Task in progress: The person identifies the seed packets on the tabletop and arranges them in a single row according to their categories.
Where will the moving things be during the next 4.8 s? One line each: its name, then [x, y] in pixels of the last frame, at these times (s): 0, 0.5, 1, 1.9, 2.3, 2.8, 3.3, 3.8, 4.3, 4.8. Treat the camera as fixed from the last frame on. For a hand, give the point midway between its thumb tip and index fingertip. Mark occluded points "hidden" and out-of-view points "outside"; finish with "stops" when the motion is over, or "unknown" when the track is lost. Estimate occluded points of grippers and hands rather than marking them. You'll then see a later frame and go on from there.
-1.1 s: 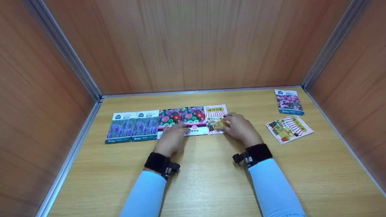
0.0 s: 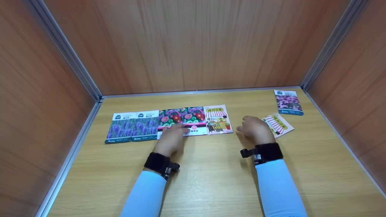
pink seed packet with striped market stall: [271, 127] [262, 125] [261, 125] [246, 117] [243, 118] stops
right hand: [238, 125] [237, 123] [247, 126] [243, 127] [236, 125] [234, 124] [233, 124] [232, 124] [234, 122] [250, 117]

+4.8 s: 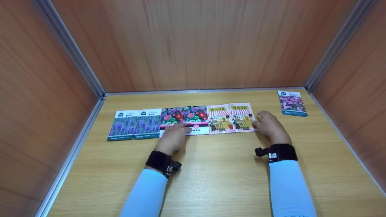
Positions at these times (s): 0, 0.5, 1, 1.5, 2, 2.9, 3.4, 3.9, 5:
seed packet with pink-purple flowers: [293, 104] [293, 104] [292, 104] [280, 109] [277, 112] [266, 115] stops
right hand: [253, 118] [276, 114] [278, 117] [272, 123] [273, 114] [263, 118] [262, 119] stops

